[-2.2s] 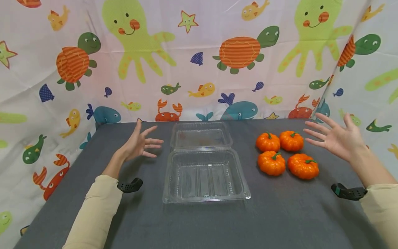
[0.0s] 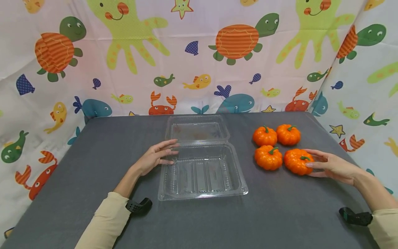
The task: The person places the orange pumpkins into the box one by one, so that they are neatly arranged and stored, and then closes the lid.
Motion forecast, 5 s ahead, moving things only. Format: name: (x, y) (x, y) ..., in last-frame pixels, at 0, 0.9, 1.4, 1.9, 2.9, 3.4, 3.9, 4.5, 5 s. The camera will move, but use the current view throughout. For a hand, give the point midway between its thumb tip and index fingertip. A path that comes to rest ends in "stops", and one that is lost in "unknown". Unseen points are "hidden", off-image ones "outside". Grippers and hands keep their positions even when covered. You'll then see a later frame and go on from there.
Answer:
small orange pumpkin: (299, 162) (298, 162) (297, 162) (296, 162) (301, 157) (304, 150) (296, 139) (278, 134) (265, 130)
right hand: (303, 155) (304, 157) (303, 156) (302, 157) (310, 154) (313, 146) (304, 137) (285, 131) (272, 125)

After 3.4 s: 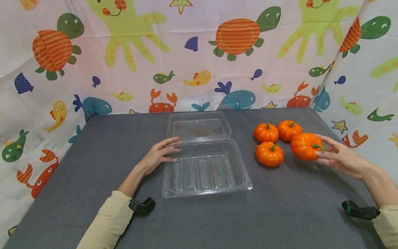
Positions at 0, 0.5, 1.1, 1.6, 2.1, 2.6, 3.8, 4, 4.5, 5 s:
small orange pumpkin: (307, 147) (298, 136) (281, 131) (268, 127) (248, 126) (230, 131) (200, 145) (196, 148) (191, 156) (189, 157)
right hand: (316, 143) (306, 133) (287, 127) (273, 121) (253, 123) (235, 128) (203, 141) (200, 144) (194, 151) (191, 153)

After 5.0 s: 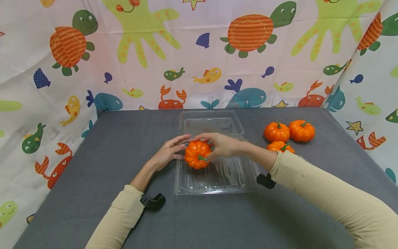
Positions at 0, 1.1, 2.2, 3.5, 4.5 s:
right hand: (201, 151) (202, 151) (204, 148) (244, 121) (282, 118)

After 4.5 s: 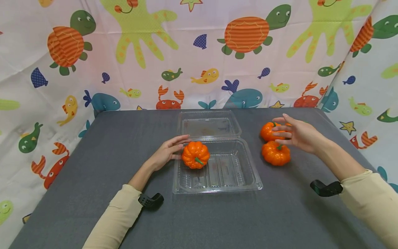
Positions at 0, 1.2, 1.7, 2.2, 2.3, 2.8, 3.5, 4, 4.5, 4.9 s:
small orange pumpkin: (275, 153) (275, 153) (275, 153) (275, 152) (274, 152) (274, 154) (277, 154) (284, 152) (285, 144) (284, 139)
right hand: (277, 118) (304, 137) (291, 147) (284, 148) (282, 148) (281, 150) (282, 150) (290, 148) (291, 140) (290, 134)

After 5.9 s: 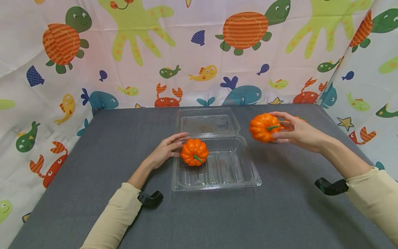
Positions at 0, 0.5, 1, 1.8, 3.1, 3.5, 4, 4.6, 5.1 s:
small orange pumpkin: (265, 128) (255, 127) (240, 131) (222, 145) (201, 168) (201, 168) (199, 170) stops
right hand: (271, 125) (261, 123) (245, 128) (227, 141) (205, 163) (203, 164) (202, 166) (201, 167) (203, 158)

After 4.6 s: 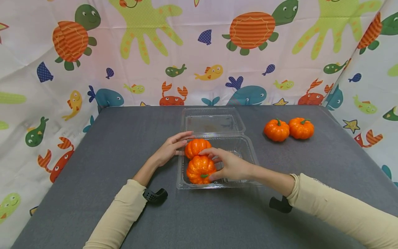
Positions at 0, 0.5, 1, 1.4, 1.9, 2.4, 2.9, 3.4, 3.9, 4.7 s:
right hand: (206, 166) (208, 157) (209, 157) (206, 159) (206, 161) (206, 161) (216, 153) (235, 137) (256, 120) (286, 113)

